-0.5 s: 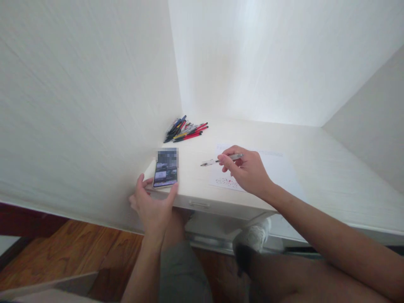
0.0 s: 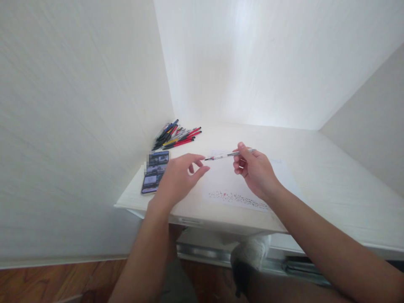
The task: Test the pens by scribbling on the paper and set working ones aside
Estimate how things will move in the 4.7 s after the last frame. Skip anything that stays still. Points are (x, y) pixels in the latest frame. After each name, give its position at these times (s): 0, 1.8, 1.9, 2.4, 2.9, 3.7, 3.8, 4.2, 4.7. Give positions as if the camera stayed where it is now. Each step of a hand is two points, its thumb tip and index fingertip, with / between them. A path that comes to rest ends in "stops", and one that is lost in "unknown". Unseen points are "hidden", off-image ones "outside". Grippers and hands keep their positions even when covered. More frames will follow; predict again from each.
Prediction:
clear pen barrel: (229, 155) (250, 150) (250, 150) (246, 146) (238, 139) (240, 149) (241, 148) (238, 148) (237, 148)
small grey pen tip: hidden (258, 141) (258, 141) (253, 138) (243, 130) hidden hidden hidden hidden
left hand: (205, 166)/(203, 161) (243, 158)/(241, 161) (244, 157)/(241, 161) (241, 153)/(240, 158) (234, 149)/(232, 153) (237, 152)/(238, 159) (240, 151)/(239, 158) (240, 152)/(239, 155) (236, 151)/(238, 151)
right hand: (238, 141)/(236, 155) (181, 160)/(175, 159) (173, 163)/(167, 163) (170, 165)/(163, 158) (248, 114)/(242, 123) (243, 133)/(241, 144) (243, 133)/(240, 144) (239, 139)/(239, 143) (238, 140)/(239, 144)

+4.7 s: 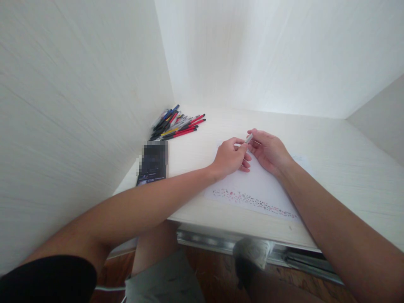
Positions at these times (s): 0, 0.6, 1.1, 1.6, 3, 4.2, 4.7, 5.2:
clear pen barrel: (249, 140) (249, 143) (248, 142) (250, 136) (256, 135) (272, 150) hidden hidden
black ink pen refill: hidden hidden hidden (246, 141) (251, 146) (242, 142) (254, 140) (282, 140)
black-tipped pen end piece: hidden hidden hidden hidden hidden (227, 165) (235, 168) (235, 158)
left hand: (248, 144)/(249, 144) (246, 143)/(248, 148) (247, 144)/(248, 148) (245, 145)/(249, 144) (246, 152)/(248, 154) (243, 146)/(243, 148) (252, 146)/(253, 150) (246, 140)/(246, 145)
right hand: (251, 131)/(251, 135) (248, 133)/(252, 136) (248, 132)/(252, 138) (252, 131)/(255, 123) (260, 129)/(266, 125) (269, 146)/(272, 148) (253, 137)/(256, 147) (279, 118)/(278, 131)

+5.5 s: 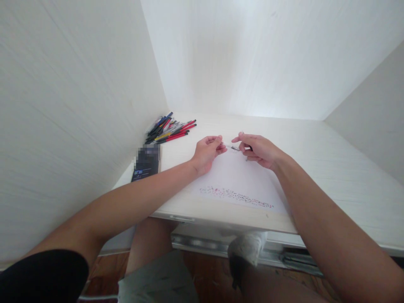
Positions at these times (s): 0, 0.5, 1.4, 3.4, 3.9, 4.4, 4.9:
black ink pen refill: (246, 149) (252, 135) (250, 134) (231, 179) (236, 175) stops
black-tipped pen end piece: (223, 146) (232, 141) (225, 164) hidden hidden hidden hidden
left hand: (223, 137)/(221, 140) (228, 142)/(226, 142) (230, 147)/(234, 139) (229, 159)/(223, 161) (232, 159)/(224, 156) stops
right hand: (237, 134)/(234, 143) (235, 139)/(237, 139) (236, 132)/(241, 142) (219, 183)/(218, 186) (222, 182)/(224, 180) stops

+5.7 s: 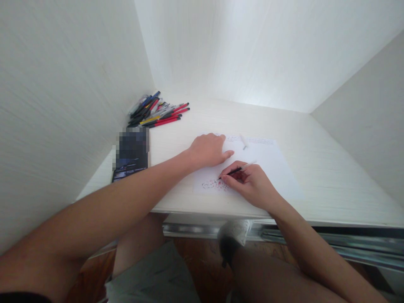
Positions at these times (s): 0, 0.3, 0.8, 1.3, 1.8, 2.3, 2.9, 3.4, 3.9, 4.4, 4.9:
black ink pen refill: (236, 171) (236, 171) (236, 170) (245, 163) (261, 132) (251, 140) (245, 148) (243, 127) (249, 133) (251, 135) (251, 136)
right hand: (223, 177)/(222, 181) (223, 177)/(222, 181) (223, 177)/(222, 181) (230, 165)/(230, 167) (248, 136)/(250, 133) (242, 145)/(241, 144) (241, 136)/(231, 142) (232, 131)/(234, 131) (238, 135)/(240, 138) (240, 138)/(239, 141) (240, 139)/(239, 142)

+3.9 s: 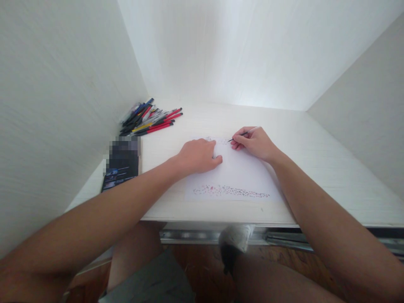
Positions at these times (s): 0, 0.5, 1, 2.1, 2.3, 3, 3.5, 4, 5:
left hand: (223, 157)/(215, 151) (225, 156)/(214, 151) (226, 157)/(214, 150) (225, 157)/(214, 151) (225, 157)/(214, 151) (225, 157)/(214, 151) (225, 157)/(214, 150) (226, 157)/(215, 150) (217, 174)/(214, 154)

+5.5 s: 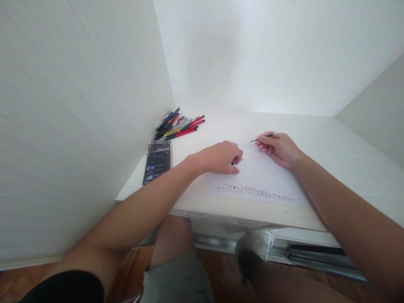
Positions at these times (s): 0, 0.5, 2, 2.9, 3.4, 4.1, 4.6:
black ink pen refill: (266, 137) (267, 138) (254, 140) (253, 142) (255, 140) (262, 135) (256, 142)
black-tipped pen end piece: (233, 162) hidden (228, 145) (233, 147) (234, 147) (237, 144) (238, 142)
left hand: (237, 171)/(235, 167) (230, 166)/(229, 171) (225, 146)/(228, 144) (229, 149)/(234, 148) (229, 148)/(237, 146) (234, 145)/(242, 145) (235, 143)/(239, 143)
right hand: (256, 139)/(259, 139) (256, 138)/(260, 139) (242, 144)/(242, 142) (241, 146)/(242, 143) (241, 145)/(243, 141) (247, 138)/(252, 133) (241, 144)/(245, 141)

